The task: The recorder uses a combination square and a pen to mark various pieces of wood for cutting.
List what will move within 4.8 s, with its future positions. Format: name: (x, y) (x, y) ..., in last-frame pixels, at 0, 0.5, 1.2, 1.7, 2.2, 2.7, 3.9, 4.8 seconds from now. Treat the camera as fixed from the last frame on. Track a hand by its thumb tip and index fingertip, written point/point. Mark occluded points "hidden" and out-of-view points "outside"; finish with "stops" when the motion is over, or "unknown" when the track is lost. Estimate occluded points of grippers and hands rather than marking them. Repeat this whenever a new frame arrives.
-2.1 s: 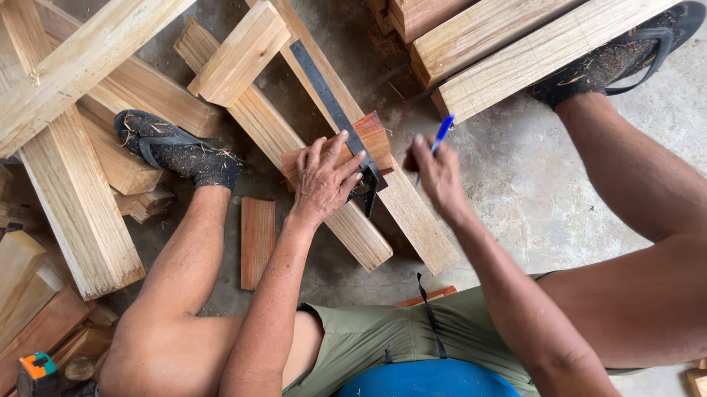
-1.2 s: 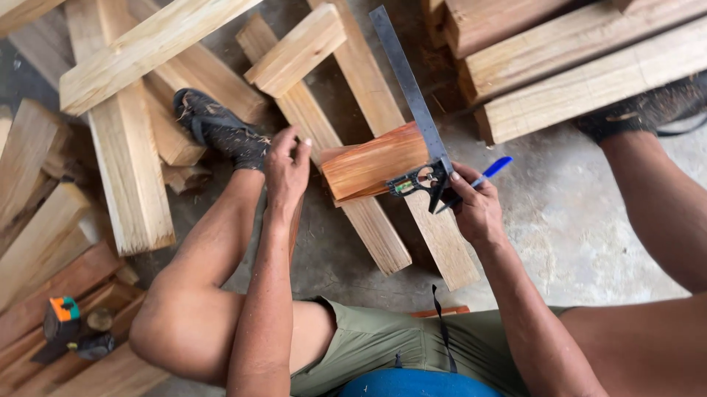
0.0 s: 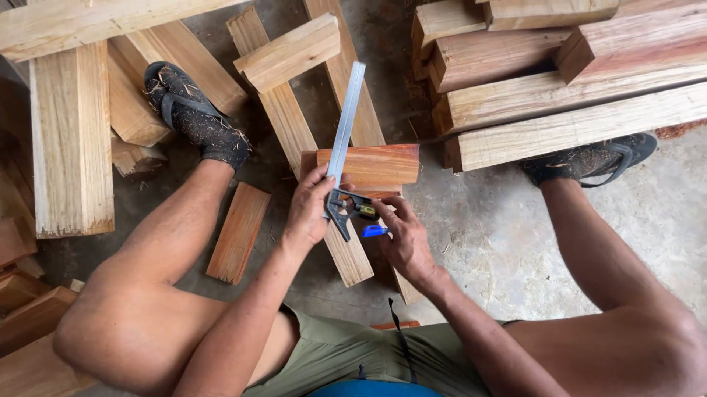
metal combination square: (338, 165) (349, 167) (347, 150) stops
blue capped pen: (378, 230) (388, 227) (402, 211) (396, 212) (398, 213) (401, 213) (402, 214) (358, 119)
left hand: (332, 177)/(339, 164) (348, 185)/(348, 175) (382, 193)/(393, 158) (388, 193)/(387, 158) (388, 196)/(389, 159) (395, 200)/(390, 159) (393, 196)/(391, 159) (386, 188)/(393, 158)
right hand: (383, 230)/(379, 197) (396, 225)/(386, 200) (398, 209)/(391, 186) (391, 212)/(386, 186) (392, 211)/(385, 186) (395, 209)/(387, 186) (394, 210)/(385, 187) (346, 132)/(345, 138)

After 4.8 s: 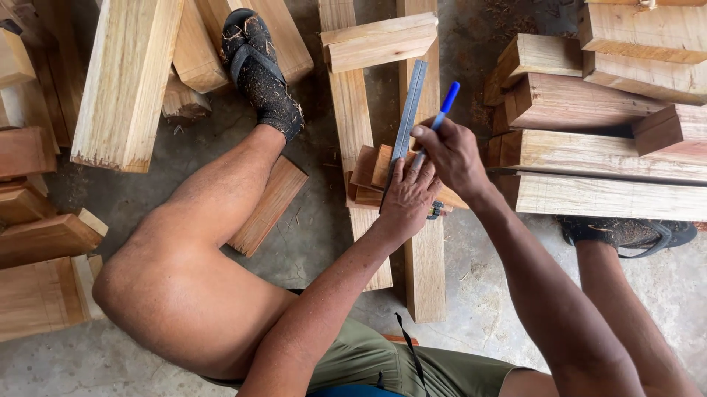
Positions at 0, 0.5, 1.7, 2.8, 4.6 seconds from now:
metal combination square: (401, 143) (405, 120) (405, 117) (408, 120) hidden
blue capped pen: (439, 119) (400, 110) (397, 132) (428, 116) outside
orange-red streaked wood block: (420, 176) (423, 173) (425, 168) (428, 172) outside
right hand: (422, 128)/(416, 134) (389, 131)/(406, 126) (388, 157)/(396, 151) (407, 136)/(407, 132) outside

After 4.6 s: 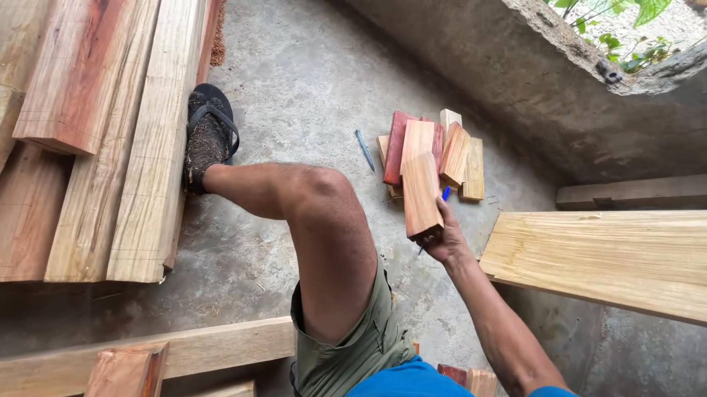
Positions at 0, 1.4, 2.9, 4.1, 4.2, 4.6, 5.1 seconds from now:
metal combination square: hidden (156, 285) (114, 365) stops
blue capped pen: (441, 204) (241, 275) (206, 323) (203, 322) (204, 322) (201, 297) (152, 332)
pinkish wood block: hidden (122, 383) (124, 393) (118, 394) (118, 394) (118, 393) outside
right hand: (437, 191)/(418, 194) (214, 303)/(200, 298) (185, 347)/(168, 348) (183, 346)/(167, 348) (183, 346)/(167, 347) (176, 297)/(183, 311) (131, 354)/(125, 347)

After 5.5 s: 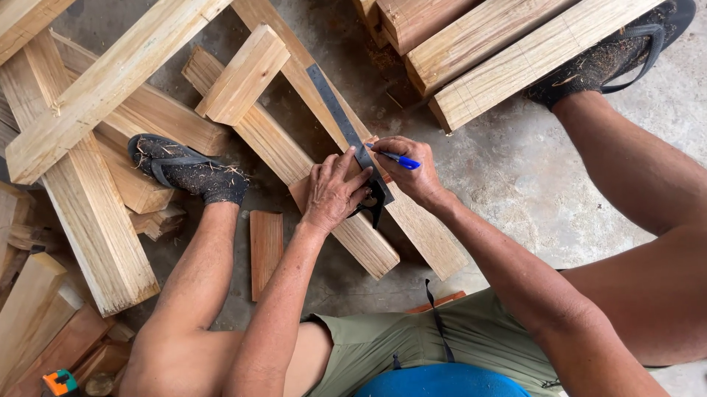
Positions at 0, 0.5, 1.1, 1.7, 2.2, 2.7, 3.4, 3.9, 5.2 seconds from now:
blue capped pen: (395, 158) (400, 164) (396, 155) (413, 182) (406, 169) (404, 187) (406, 184) (414, 170) (416, 180)
right hand: (377, 157)/(374, 147) (382, 163)/(378, 153) (377, 155)/(373, 145) (394, 184)/(392, 177) (387, 171)/(384, 164) (390, 190)/(384, 187) (392, 188)/(386, 183) (403, 176)/(397, 177) (404, 181)/(397, 173)

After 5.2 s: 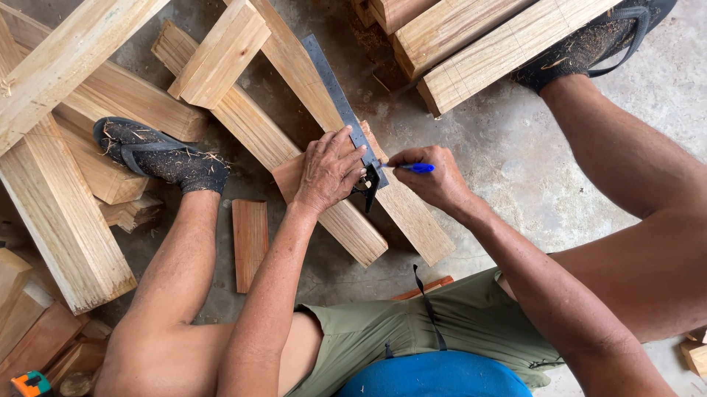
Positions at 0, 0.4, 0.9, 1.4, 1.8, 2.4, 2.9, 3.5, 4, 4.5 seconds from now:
metal combination square: (353, 128) (354, 127) (355, 127) (351, 126) (354, 138) (228, 155) (287, 147) (315, 138) (316, 143) (311, 136)
blue capped pen: (409, 167) (392, 137) (396, 140) (398, 103) (392, 170) (309, 186) (362, 158) (367, 160) (370, 166) (371, 166)
pinkish wood block: (328, 162) (328, 162) (328, 162) (328, 162) (328, 162) (328, 162) (328, 162) (328, 162) (314, 160) (322, 156)
left hand: (360, 173)/(364, 151) (359, 172)/(364, 150) (362, 172)/(363, 151) (357, 171)/(362, 150) (355, 172)/(354, 146) (202, 134)/(224, 108) (263, 113)/(291, 98) (307, 117)/(318, 114) (368, 180)/(352, 142) (369, 154)/(352, 126)
right hand: (396, 168)/(389, 159) (378, 139)/(374, 130) (382, 153)/(382, 148) (382, 117)/(388, 127) (378, 184)/(373, 179) (308, 212)/(304, 174) (361, 179)/(344, 147) (374, 179)/(364, 155) (370, 181)/(360, 159) (371, 176)/(360, 153)

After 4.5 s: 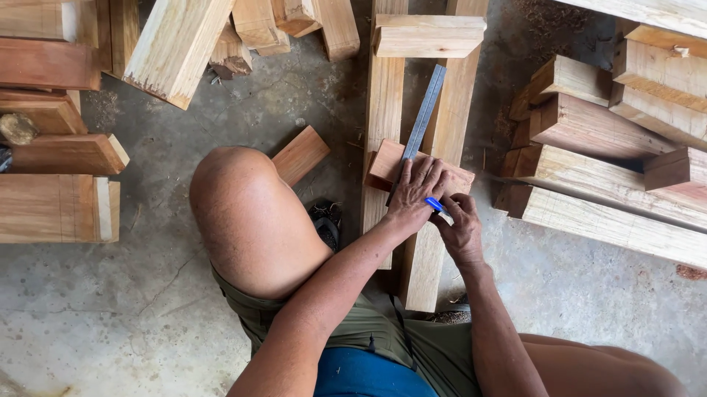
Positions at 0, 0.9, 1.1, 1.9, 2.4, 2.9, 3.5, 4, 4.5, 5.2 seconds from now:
metal combination square: (413, 147) (413, 148) (414, 147) (416, 146) (417, 145) (417, 144) (419, 131) (425, 117) (418, 132) (423, 142)
blue capped pen: (439, 210) (441, 208) (442, 209) (446, 206) (446, 207) (485, 176) (412, 144) (406, 123) (402, 143) (489, 184)
left hand: (435, 198)/(446, 170) (436, 201)/(453, 173) (435, 201)/(453, 173) (434, 199)/(456, 172) (437, 201)/(457, 173) (431, 195)/(459, 173) (431, 198)/(440, 179) (432, 200)/(444, 182) (430, 200)/(438, 181) (433, 195)/(461, 170)
right hand: (430, 217)/(441, 195) (431, 218)/(440, 194) (430, 217)/(440, 193) (438, 217)/(446, 192) (438, 217)/(446, 191) (465, 195)/(471, 183) (404, 155)/(415, 148) (400, 137)/(409, 131) (395, 154)/(401, 148) (475, 180)/(474, 179)

